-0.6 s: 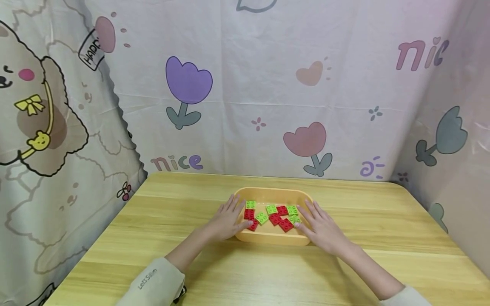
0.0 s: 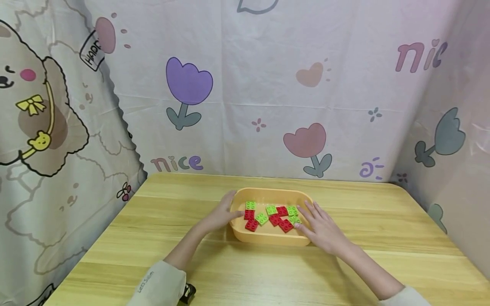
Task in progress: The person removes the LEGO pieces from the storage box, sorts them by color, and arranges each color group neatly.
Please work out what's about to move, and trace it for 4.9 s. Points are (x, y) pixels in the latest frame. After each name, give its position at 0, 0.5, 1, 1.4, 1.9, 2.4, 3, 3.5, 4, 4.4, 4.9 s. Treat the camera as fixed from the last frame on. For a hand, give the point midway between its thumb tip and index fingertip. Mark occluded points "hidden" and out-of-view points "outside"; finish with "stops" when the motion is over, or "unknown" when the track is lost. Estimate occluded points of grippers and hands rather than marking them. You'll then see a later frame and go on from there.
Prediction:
lime green LEGO brick: (262, 218) (262, 218) (262, 218) (262, 218) (257, 218) (257, 219) (258, 219) (256, 214) (253, 213) (248, 221) (243, 231)
right hand: (294, 218) (274, 210) (259, 214) (257, 217) (257, 220) (256, 222) (257, 221) (256, 216) (252, 216) (247, 224) (241, 236)

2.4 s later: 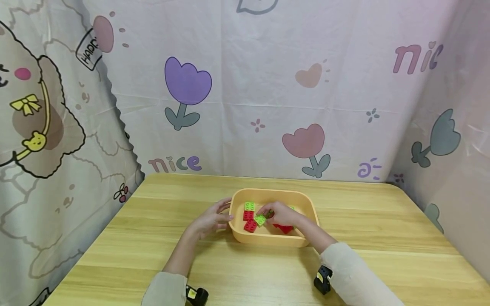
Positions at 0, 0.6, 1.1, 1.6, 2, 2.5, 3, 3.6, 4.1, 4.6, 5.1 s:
lime green LEGO brick: (260, 220) (261, 219) (259, 215) (257, 214) (252, 222) (247, 232) (239, 244) (234, 255) stops
right hand: (256, 223) (256, 222) (255, 217) (252, 217) (248, 225) (242, 237) (234, 249) (228, 260) stops

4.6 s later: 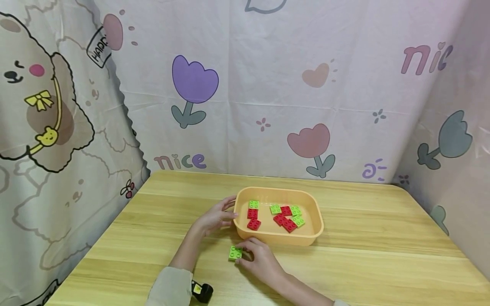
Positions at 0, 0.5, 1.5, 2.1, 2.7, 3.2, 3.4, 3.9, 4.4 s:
right hand: (230, 257) (230, 259) (232, 254) (247, 222) (248, 201) (249, 202) (250, 203) (251, 208) (252, 211)

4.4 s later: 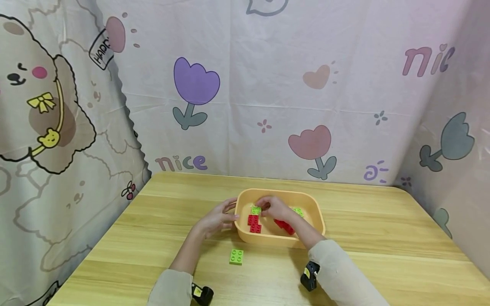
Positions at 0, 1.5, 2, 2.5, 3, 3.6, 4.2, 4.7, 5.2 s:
lime green LEGO brick: (256, 211) (255, 207) (257, 212) (258, 219) (258, 228) (258, 242) (257, 253) (256, 257) (256, 257)
right hand: (253, 212) (251, 211) (253, 216) (255, 223) (255, 232) (255, 246) (254, 258) (253, 262) (254, 262)

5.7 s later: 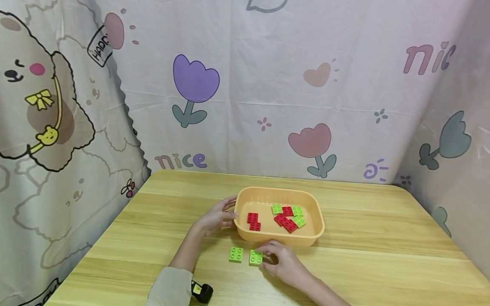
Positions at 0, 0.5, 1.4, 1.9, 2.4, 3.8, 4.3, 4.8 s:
right hand: (252, 263) (252, 262) (252, 261) (252, 260) (251, 260) (272, 203) (273, 207) (274, 209)

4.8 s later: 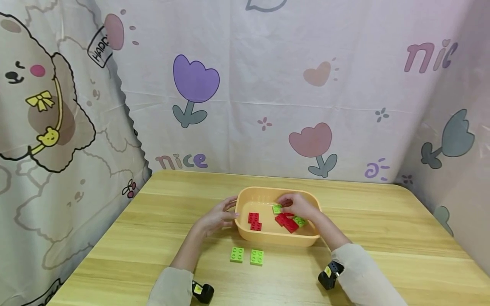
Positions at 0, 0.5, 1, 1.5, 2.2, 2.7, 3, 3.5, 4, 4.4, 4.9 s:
lime green LEGO brick: (277, 209) (276, 211) (275, 211) (275, 211) (275, 211) (275, 208) (275, 208) (276, 210) (278, 213) (279, 218) (281, 231)
right hand: (275, 209) (273, 212) (271, 212) (273, 212) (272, 213) (272, 211) (273, 210) (274, 213) (276, 216) (277, 222) (278, 235)

